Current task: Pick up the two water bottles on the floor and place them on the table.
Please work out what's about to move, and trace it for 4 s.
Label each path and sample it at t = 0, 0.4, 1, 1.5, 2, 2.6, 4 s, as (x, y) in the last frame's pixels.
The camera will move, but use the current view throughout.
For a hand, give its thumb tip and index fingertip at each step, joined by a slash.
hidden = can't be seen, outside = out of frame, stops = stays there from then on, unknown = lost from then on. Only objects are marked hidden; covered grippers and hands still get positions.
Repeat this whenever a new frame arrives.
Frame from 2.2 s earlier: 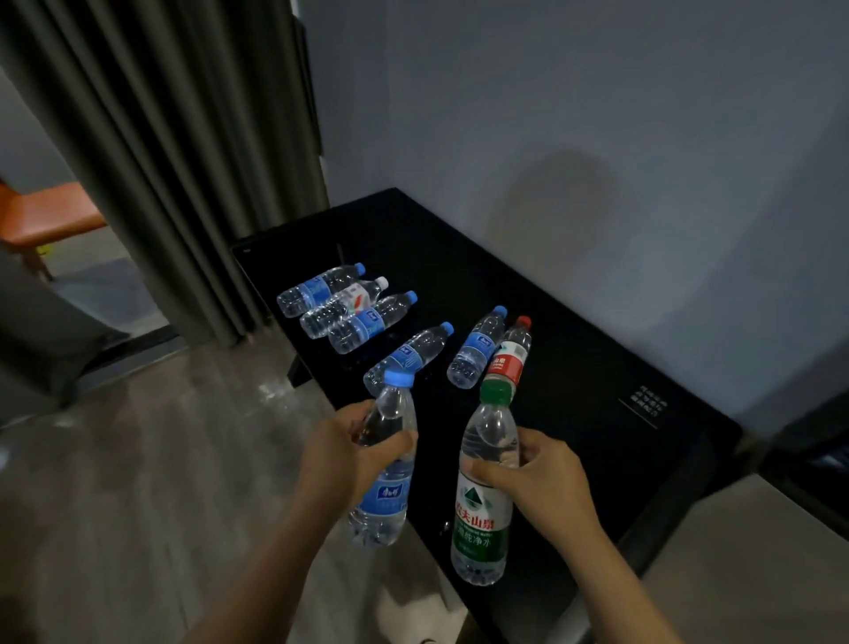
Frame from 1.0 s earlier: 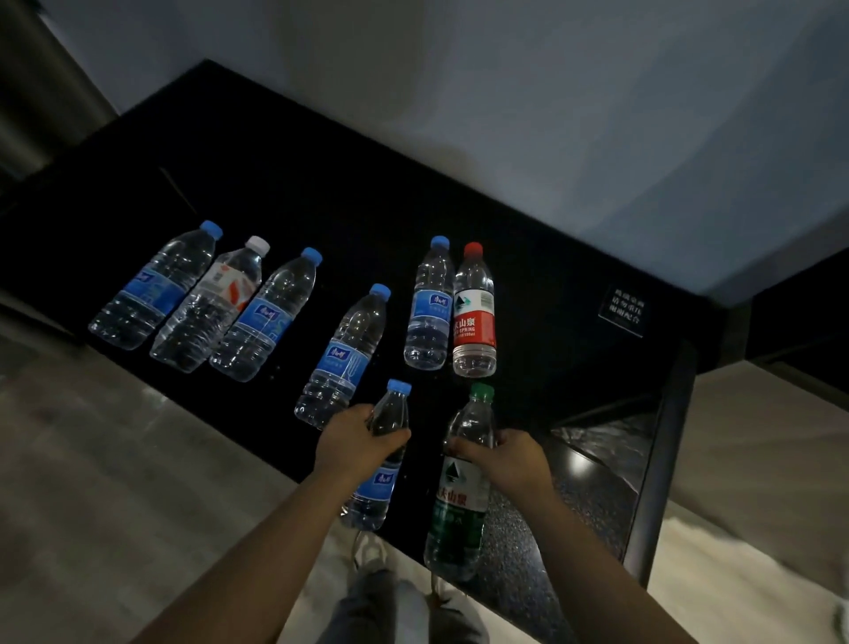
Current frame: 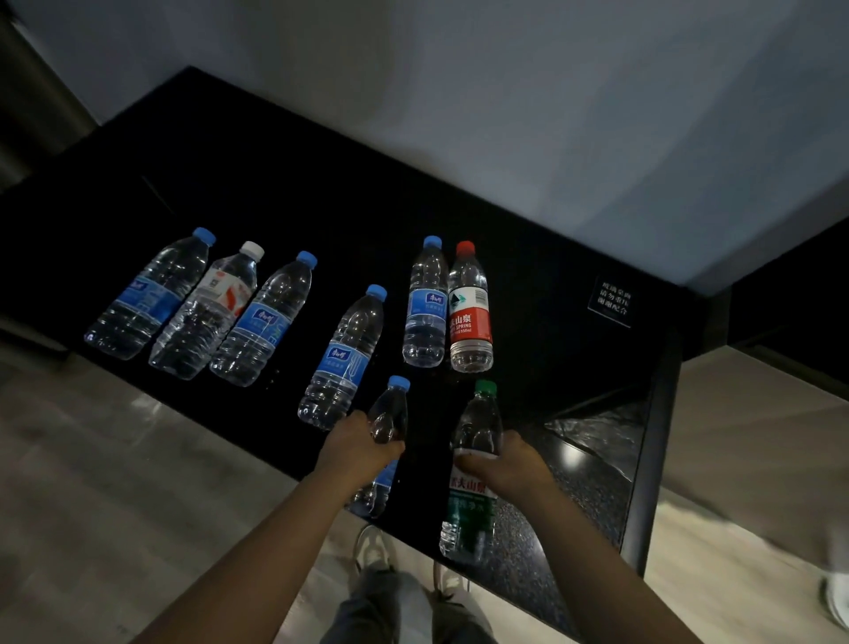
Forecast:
blue-capped water bottle with blue label: (381, 449) (380, 449) (388, 432) (388, 432) hidden hidden hidden
left hand: (402, 443)/(378, 433) (401, 446)/(379, 426) (557, 520)/(552, 463) outside outside outside outside
right hand: (456, 456)/(490, 446) (468, 469)/(504, 457) (629, 575)/(638, 509) outside outside outside unknown

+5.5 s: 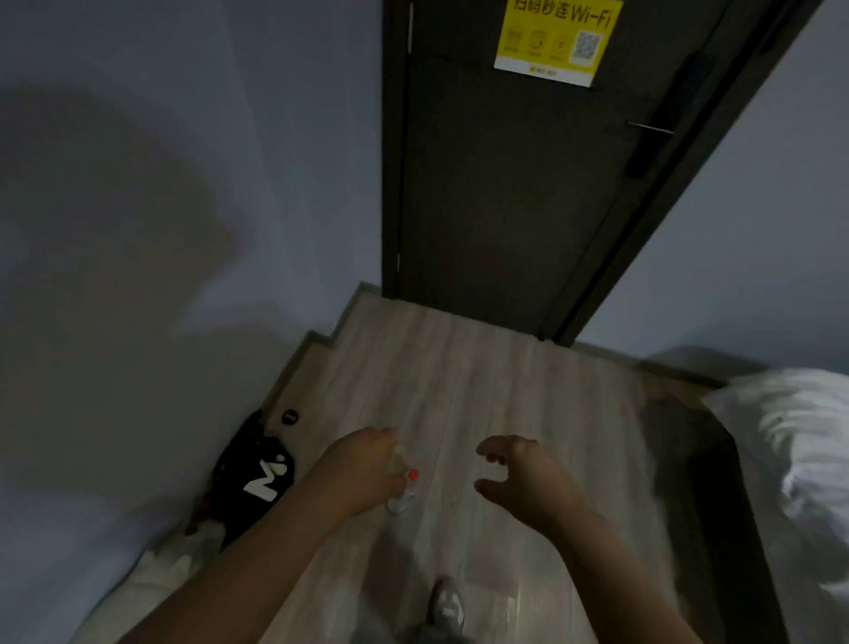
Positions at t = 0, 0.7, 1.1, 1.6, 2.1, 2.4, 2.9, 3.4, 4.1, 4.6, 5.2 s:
green-capped water bottle with green label: (395, 499) (395, 499) (395, 499) (395, 499) (398, 496) (397, 495) (393, 494) (388, 458) (401, 374) (400, 254) (359, 106)
red-capped water bottle with picture label: (410, 487) (410, 487) (410, 487) (410, 487) (413, 483) (413, 483) (419, 485) (421, 447) (453, 353) (488, 206) (484, 48)
left hand: (409, 472)/(395, 448) (405, 450)/(394, 436) (395, 493)/(390, 479) (397, 506)/(389, 479) (406, 504)/(401, 488) (405, 503)/(401, 487) (401, 500)/(398, 484) (395, 460)/(392, 448) (414, 370)/(403, 348) (421, 226)/(402, 198) (384, 42)/outside
right hand: (474, 479)/(475, 441) (453, 444)/(451, 424) (432, 482)/(433, 461) (419, 491)/(422, 467) (415, 490)/(414, 466) (413, 490)/(410, 468) (418, 488)/(416, 470) (420, 452)/(421, 432) (448, 359)/(458, 333) (483, 201)/(503, 153) outside

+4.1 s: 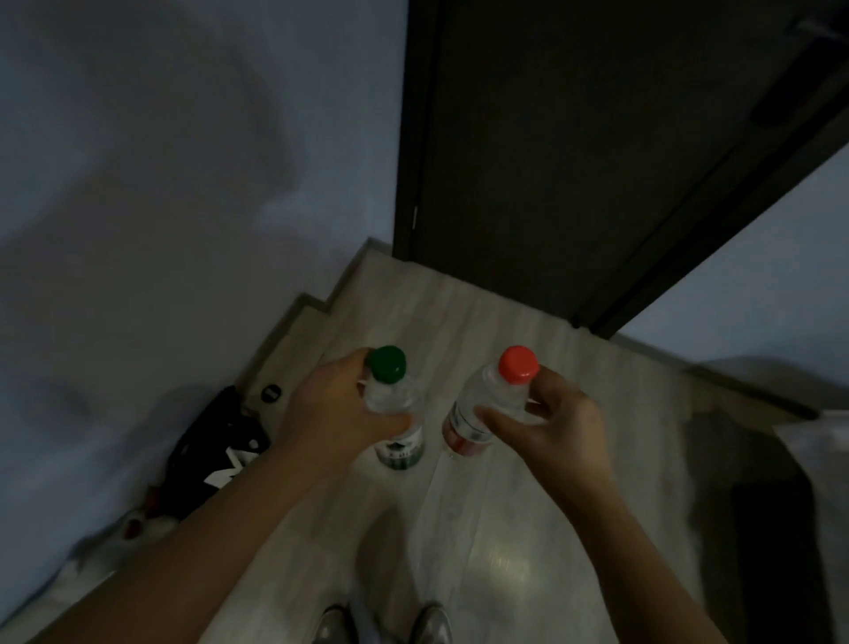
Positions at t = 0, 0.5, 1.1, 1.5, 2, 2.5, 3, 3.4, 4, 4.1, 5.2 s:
green-capped water bottle with green label: (394, 410) (368, 195) hidden hidden hidden hidden hidden hidden hidden hidden hidden
left hand: (415, 421)/(399, 381) (490, 75)/outside unknown

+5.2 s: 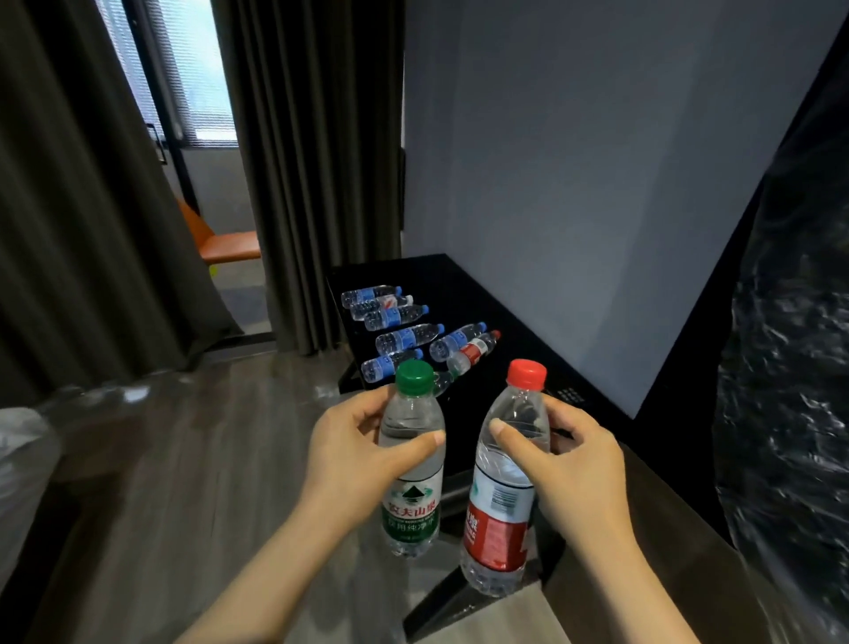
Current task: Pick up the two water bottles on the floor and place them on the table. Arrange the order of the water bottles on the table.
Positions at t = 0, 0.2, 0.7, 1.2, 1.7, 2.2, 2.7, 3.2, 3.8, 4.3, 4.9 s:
green-capped water bottle with green label: (413, 461) (413, 410) (408, 366) (431, 387) (445, 395) (448, 410) (447, 416) (446, 405) (427, 352) stops
red-capped water bottle with picture label: (507, 481) (493, 440) (465, 394) (481, 400) (487, 423) (489, 429) (491, 434) (484, 425) (466, 422) (444, 351) (444, 351)
left hand: (444, 440)/(435, 402) (439, 393)/(432, 365) (428, 358)/(426, 340) (450, 384)/(444, 381) (465, 388)/(459, 386) (472, 397)/(459, 393) (469, 404)/(456, 399) (456, 392)/(450, 379) (416, 395)/(412, 387) (398, 380)/(398, 373) (305, 350)/(311, 340)
right hand: (497, 431)/(512, 397) (481, 393)/(494, 368) (459, 360)/(464, 344) (479, 381)/(481, 367) (485, 394)/(491, 399) (488, 401)/(495, 413) (491, 406)/(499, 418) (489, 406)/(500, 404) (462, 428)/(481, 419) (439, 401)/(448, 393) (349, 345)/(354, 336)

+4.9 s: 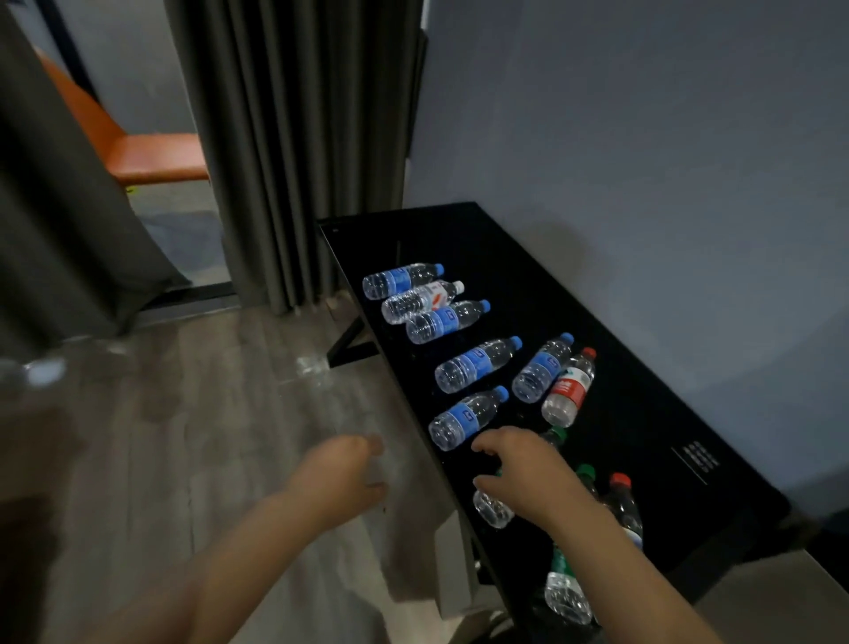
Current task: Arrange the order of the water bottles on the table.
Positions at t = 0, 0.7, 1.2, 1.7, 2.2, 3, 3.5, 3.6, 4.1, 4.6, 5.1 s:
white-capped water bottle: (421, 301) (421, 301) (421, 301) (421, 301) (421, 301) (421, 301) (421, 303) (421, 306) (442, 284) (488, 283) (503, 294)
left hand: (390, 477)/(385, 438) (370, 335)/(369, 319) (359, 274)/(366, 269) (382, 272)/(389, 267) (415, 265)/(419, 261) (439, 277)/(446, 272) (440, 298)/(440, 288) (440, 300)/(440, 287) (458, 281)/(461, 266) (507, 281)/(509, 265) (524, 291)/(527, 276)
right hand: (474, 471)/(469, 439) (430, 341)/(432, 324) (413, 298)/(419, 292) (424, 305)/(436, 302) (453, 297)/(463, 300) (466, 310)/(478, 313) (464, 316)/(476, 319) (466, 318)/(476, 319) (510, 320)/(517, 323) (577, 360)/(599, 366) (565, 377)/(586, 384)

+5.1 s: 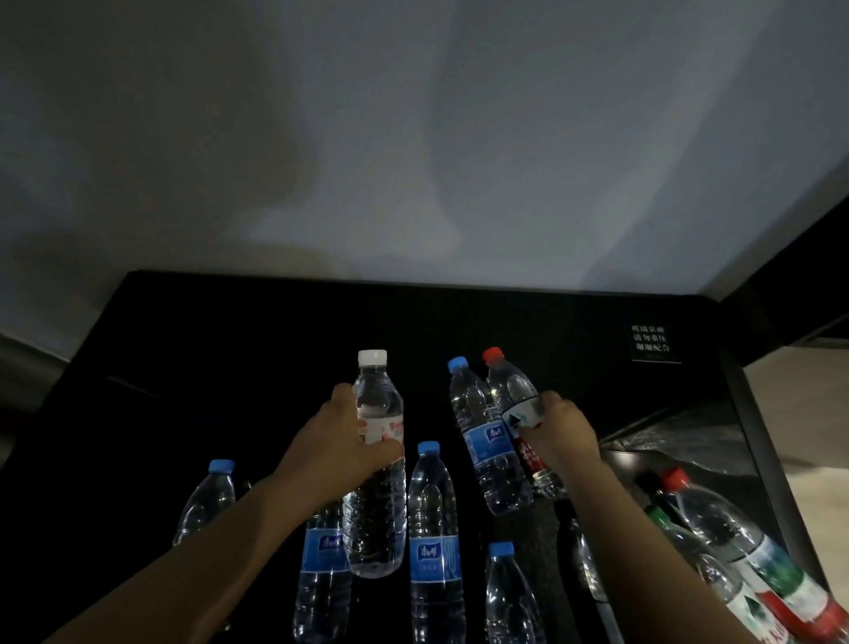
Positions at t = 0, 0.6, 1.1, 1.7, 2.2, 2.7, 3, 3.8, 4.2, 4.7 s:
white-capped water bottle: (375, 463) (366, 473) (259, 486) (54, 471) (62, 361) (101, 305) (119, 264) (128, 253) stops
red-capped water bottle with red-white label: (527, 422) (534, 429) (432, 432) (174, 416) (165, 312) (184, 289) (190, 254) (184, 255) (178, 251) (176, 254)
left hand: (401, 440)/(371, 400) (392, 451)/(359, 410) (277, 471)/(245, 419) (58, 458)/(15, 406) (64, 344)/(32, 311) (107, 293)/(84, 272) (128, 260)/(99, 232) (143, 263)/(103, 231) (142, 260)/(105, 223) (128, 290)/(95, 252)
right hand: (518, 427)/(537, 404) (520, 435)/(543, 424) (415, 444)/(434, 427) (164, 434)/(172, 405) (150, 332)/(175, 300) (166, 307)/(188, 281) (175, 275)/(200, 243) (170, 273)/(191, 247) (163, 271)/(185, 245) (175, 302)/(205, 267)

